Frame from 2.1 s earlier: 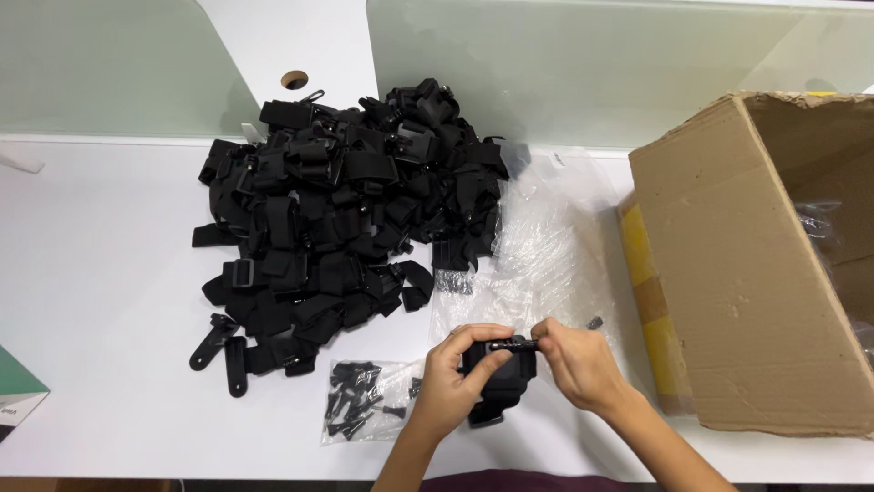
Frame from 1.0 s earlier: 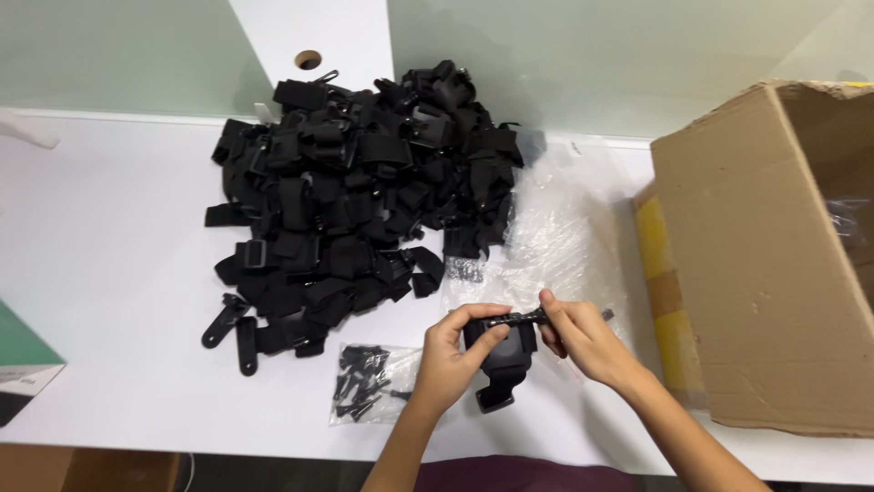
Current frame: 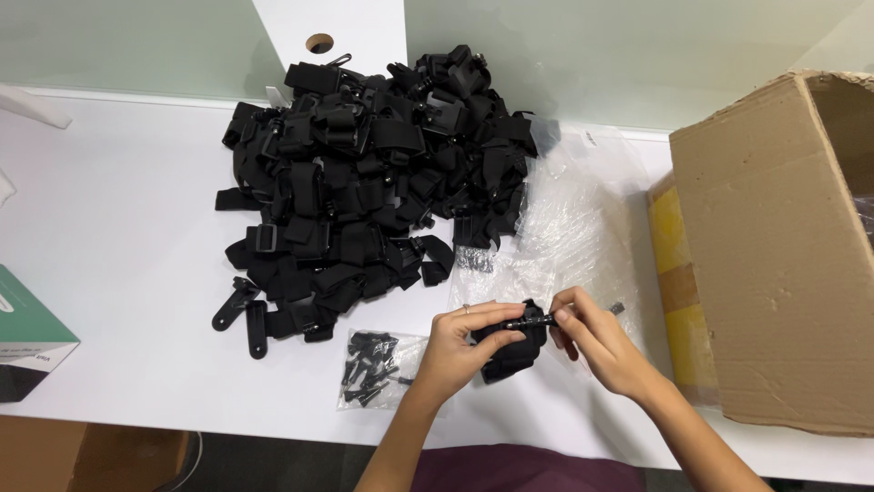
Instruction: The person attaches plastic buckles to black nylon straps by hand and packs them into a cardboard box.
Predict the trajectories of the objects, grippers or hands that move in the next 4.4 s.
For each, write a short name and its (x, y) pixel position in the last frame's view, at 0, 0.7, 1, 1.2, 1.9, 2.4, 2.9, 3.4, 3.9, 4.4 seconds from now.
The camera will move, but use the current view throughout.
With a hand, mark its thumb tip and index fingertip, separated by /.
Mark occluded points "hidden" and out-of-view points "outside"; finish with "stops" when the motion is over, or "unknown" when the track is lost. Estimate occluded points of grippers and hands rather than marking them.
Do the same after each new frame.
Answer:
black head strap with plastic mount: (511, 342) (510, 342) (495, 329) (491, 336) (494, 326) (489, 317) (492, 330) (487, 337) (493, 355) (493, 355)
left hand: (520, 337)/(521, 313) (511, 335)/(512, 310) (502, 343)/(509, 326) (494, 333)/(500, 313) (485, 338)/(496, 305) (419, 308)/(460, 284) (425, 310)/(477, 285) (426, 312)/(474, 296) (436, 313)/(463, 344) (496, 320)/(476, 332)
right hand: (563, 308)/(550, 318) (552, 318)/(549, 326) (534, 315)/(531, 346) (528, 300)/(541, 345) (523, 319)/(530, 361) (527, 350)/(514, 342) (506, 377)/(512, 301) (505, 390)/(507, 309) (502, 393)/(502, 333) (509, 378)/(503, 333)

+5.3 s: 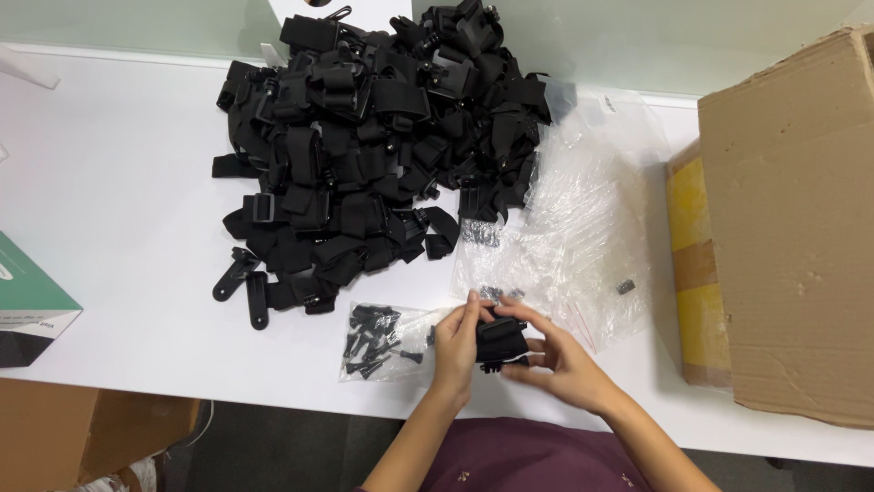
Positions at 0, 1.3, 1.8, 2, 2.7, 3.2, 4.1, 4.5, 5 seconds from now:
black head strap with plastic mount: (500, 342) (624, 303) (601, 297) (591, 286) (564, 287) (550, 304) (536, 302) (530, 304) (506, 314)
large clear zip bag: hidden (524, 282) (491, 277) (491, 281) (505, 286) (504, 285) (488, 286) (529, 302) (509, 312)
left hand: (471, 295)/(489, 324) (575, 292)/(566, 262) (524, 289)/(538, 283) (537, 300)/(549, 272) (523, 309)/(523, 276) (518, 316)/(527, 276) (521, 310)/(521, 258) (517, 311)/(520, 279) (476, 295)/(475, 287)
right hand: (502, 374)/(495, 307) (649, 310)/(632, 306) (634, 310)/(606, 284) (637, 297)/(586, 271) (571, 319)/(592, 267) (538, 335)/(555, 266) (570, 317)/(555, 301) (582, 307)/(583, 299) (576, 335)/(554, 327)

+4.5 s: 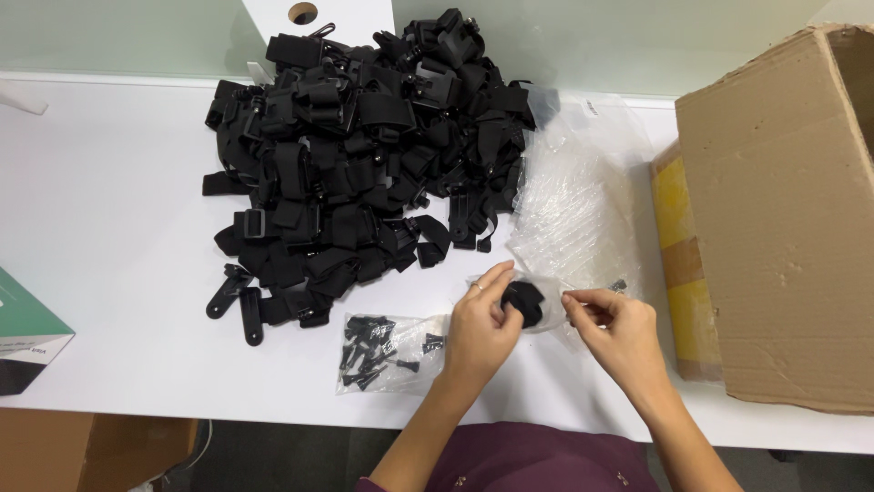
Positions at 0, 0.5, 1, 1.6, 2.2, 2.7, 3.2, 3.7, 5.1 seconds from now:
black head strap with plastic mount: (520, 303) (497, 315) (499, 312) (500, 307) (499, 305) (505, 304) (506, 305) (509, 310) (549, 328)
large clear zip bag: (519, 302) (500, 312) (503, 310) (507, 304) (506, 303) (510, 302) (510, 302) (511, 307) (548, 322)
left hand: (508, 311)/(510, 279) (467, 297)/(466, 289) (485, 310)/(469, 287) (463, 299)/(464, 289) (467, 293)/(465, 289) (479, 301)/(476, 299) (490, 307)/(486, 293) (491, 299)/(490, 295) (530, 304)/(523, 304)
right hand: (571, 303)/(572, 296) (566, 332)/(544, 325) (553, 323)/(551, 314) (568, 297)/(574, 287) (566, 296)/(566, 284) (562, 294)/(566, 283) (552, 299)/(555, 290) (537, 307)/(542, 300) (558, 322)/(593, 316)

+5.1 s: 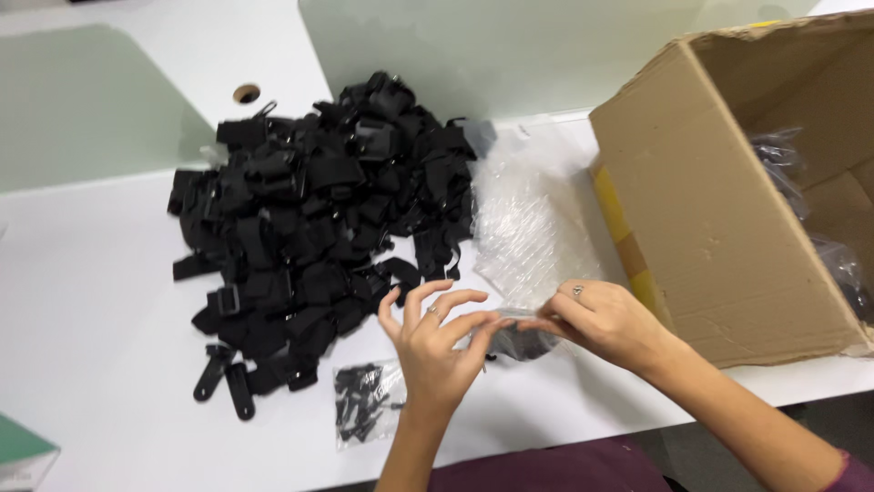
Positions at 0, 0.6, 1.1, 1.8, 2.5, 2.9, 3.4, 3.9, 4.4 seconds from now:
black head strap with plastic mount: (522, 338) (729, 304) outside outside (754, 279) (758, 234) (714, 212) (772, 174) (772, 174)
large clear zip bag: (519, 332) (725, 301) outside outside (750, 269) (753, 227) (718, 198) (770, 163) (770, 163)
left hand: (499, 319)/(493, 320) (649, 322)/(598, 329) (807, 255)/(777, 217) (777, 238)/(743, 188) (827, 245)/(809, 191) (843, 246)/(832, 197) (849, 246)/(835, 204) (811, 265)/(797, 231) (656, 274)/(642, 249)
right hand: (529, 330)/(559, 318) (701, 357)/(777, 323) outside (861, 242)/outside (742, 297)/(739, 278) (738, 225)/(722, 215) (722, 276)/(680, 235) (752, 219)/(721, 192) (783, 297)/(747, 261)

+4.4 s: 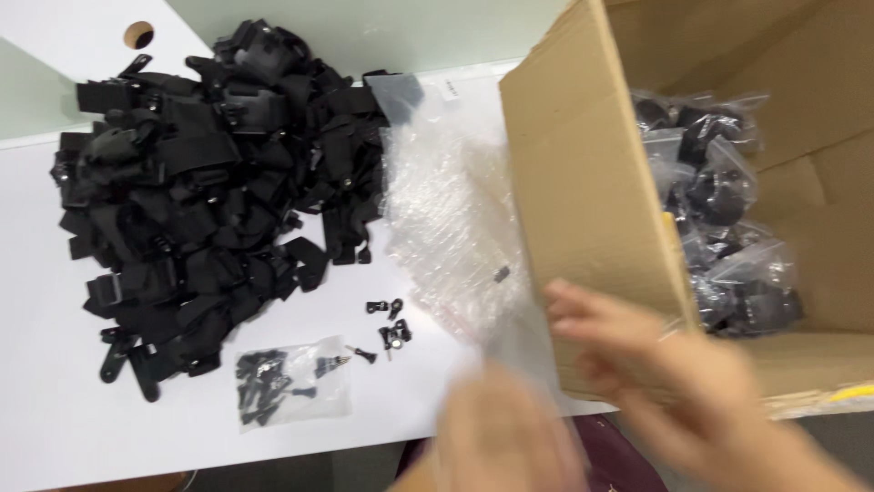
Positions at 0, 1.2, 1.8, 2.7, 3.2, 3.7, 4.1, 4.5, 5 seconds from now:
small clear zip bag: hidden (504, 306) (508, 273) (490, 218) (421, 316) (425, 345) (419, 350) stops
left hand: (496, 320)/(488, 288) (442, 319)/(443, 300) (400, 307)/(398, 296) (375, 332)/(375, 314) (416, 342)/(406, 329) (416, 368)/(412, 366) (429, 371)/(410, 359) (435, 378)/(411, 360) (416, 377)/(411, 368)
right hand: (614, 368)/(571, 327) (525, 304)/(504, 307) (534, 278)/(534, 268) (492, 255)/(495, 239) (437, 335)/(435, 329) (445, 357)/(441, 355) (443, 367)/(452, 353) (442, 388)/(432, 367) (447, 380)/(435, 372)

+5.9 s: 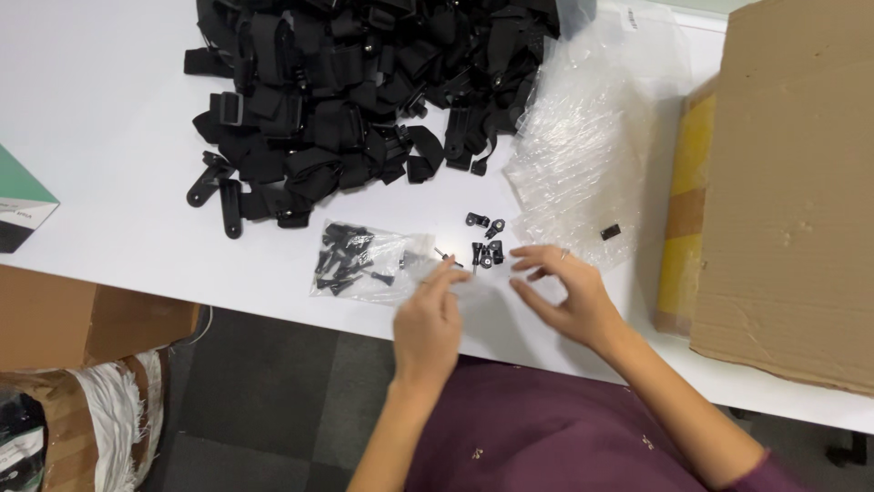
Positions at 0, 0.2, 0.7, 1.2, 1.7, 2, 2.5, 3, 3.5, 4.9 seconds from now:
small clear zip bag: (437, 260) (405, 252) (399, 244) (423, 235) (470, 242) (491, 254) (498, 254) (504, 277) (496, 272) (495, 265)
bunch of small black plastic connectors: (489, 241) (489, 241) (486, 243) (492, 265) (557, 291) (574, 305) (566, 310) (516, 301) (492, 290) (495, 265)
single small black plastic connector: hidden hidden hidden hidden hidden hidden hidden (506, 197) (489, 176) hidden
left hand: (446, 288)/(461, 275) (399, 281)/(415, 261) (387, 268)/(386, 228) (425, 262)/(431, 226) (484, 278)/(494, 238) (516, 293)/(524, 247) (527, 308)/(539, 263) (531, 309)/(538, 262) (509, 286)/(505, 247) (483, 282)/(479, 257)
right hand: (518, 284)/(517, 266) (501, 275)/(494, 255) (469, 280)/(482, 227) (471, 272)/(482, 261) (560, 260)/(550, 265) (582, 273)/(549, 263) (594, 277)/(544, 275) (584, 284)/(542, 276) (497, 190)/(492, 167) (533, 272)/(524, 259)

